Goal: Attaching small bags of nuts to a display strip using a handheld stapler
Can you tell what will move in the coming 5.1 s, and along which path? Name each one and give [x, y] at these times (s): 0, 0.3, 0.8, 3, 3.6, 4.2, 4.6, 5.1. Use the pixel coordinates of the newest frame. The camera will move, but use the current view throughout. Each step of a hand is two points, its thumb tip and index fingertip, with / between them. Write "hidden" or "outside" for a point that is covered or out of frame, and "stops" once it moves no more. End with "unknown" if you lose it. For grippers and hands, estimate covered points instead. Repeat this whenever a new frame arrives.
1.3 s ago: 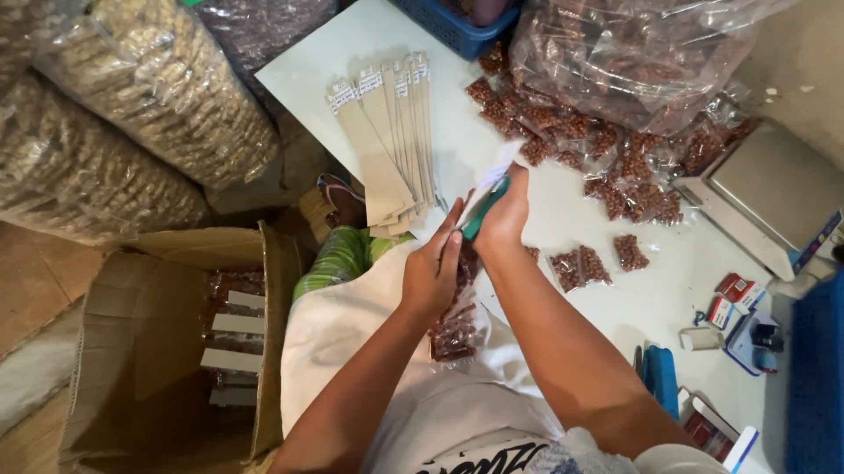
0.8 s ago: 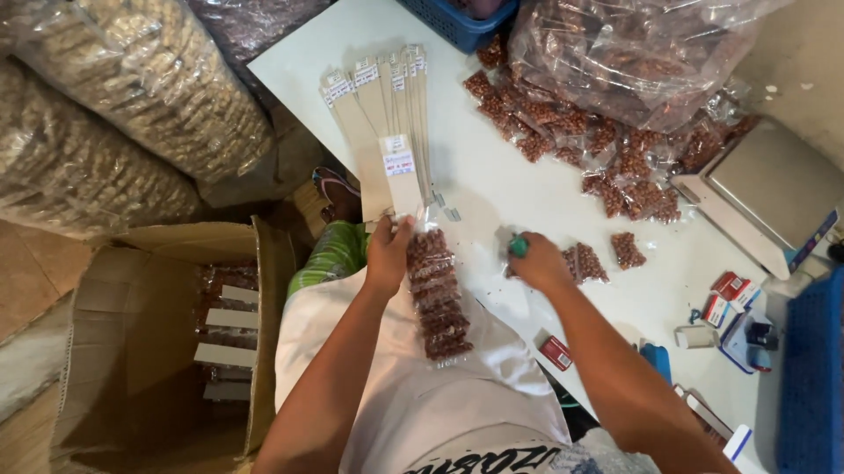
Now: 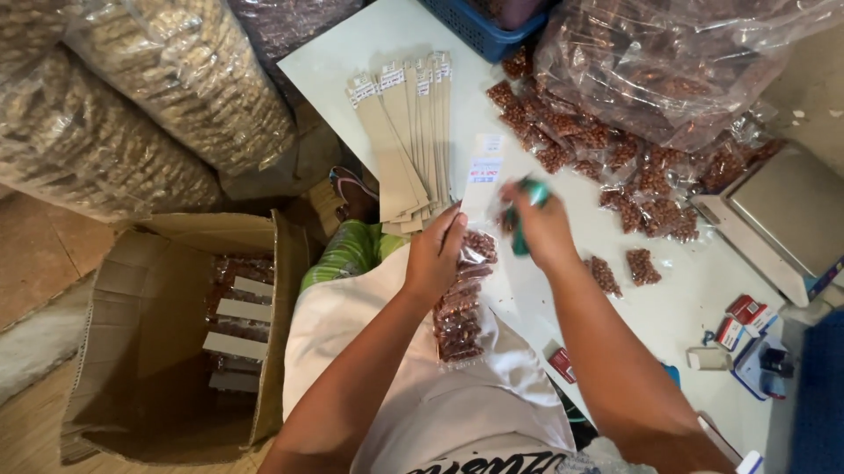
green handheld stapler: [530, 211] [504, 201] [676, 244] [628, 209] [639, 279] [635, 276] [635, 274] [604, 250]
display strip filled with nut bags: [470, 257] [475, 261] [463, 264] [162, 303] hidden hidden hidden hidden
long cardboard strip with label: hidden hidden hidden hidden hidden [374, 150] [366, 146] [455, 132]
small bag of nuts: [603, 275] [603, 275] [603, 275] [603, 275] [603, 275] [603, 275] [603, 275] [574, 253]
left hand: [466, 221]/[469, 209] [470, 227]/[474, 199] [464, 232]/[454, 239] [145, 310]/[146, 307] [399, 190]/[387, 187] [393, 204]/[373, 203] [363, 188]/[361, 191] [452, 239]/[450, 236]
right hand: [508, 194]/[507, 200] [527, 152]/[510, 161] [650, 243]/[654, 251] [628, 189]/[624, 185] [651, 267]/[655, 268] [612, 283]/[623, 278] [602, 279]/[621, 284] [573, 259]/[580, 250]

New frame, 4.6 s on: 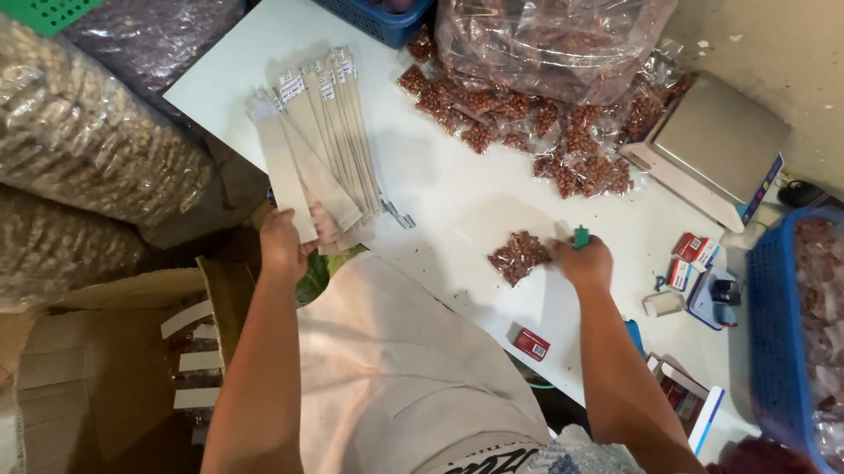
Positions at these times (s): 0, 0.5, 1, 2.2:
green handheld stapler: [580, 238] [541, 227] [468, 237] [535, 216]
long cardboard strip with label: [282, 169] [365, 139] [400, 190] [385, 143]
small bag of nuts: [530, 249] [513, 236] [431, 286] [425, 280]
left hand: [289, 214]/[290, 216] [388, 249]/[387, 246] [413, 254]/[421, 251] [400, 251]/[401, 240]
right hand: [550, 251]/[571, 250] [513, 242]/[519, 231] [439, 265]/[449, 254] [506, 235]/[532, 226]

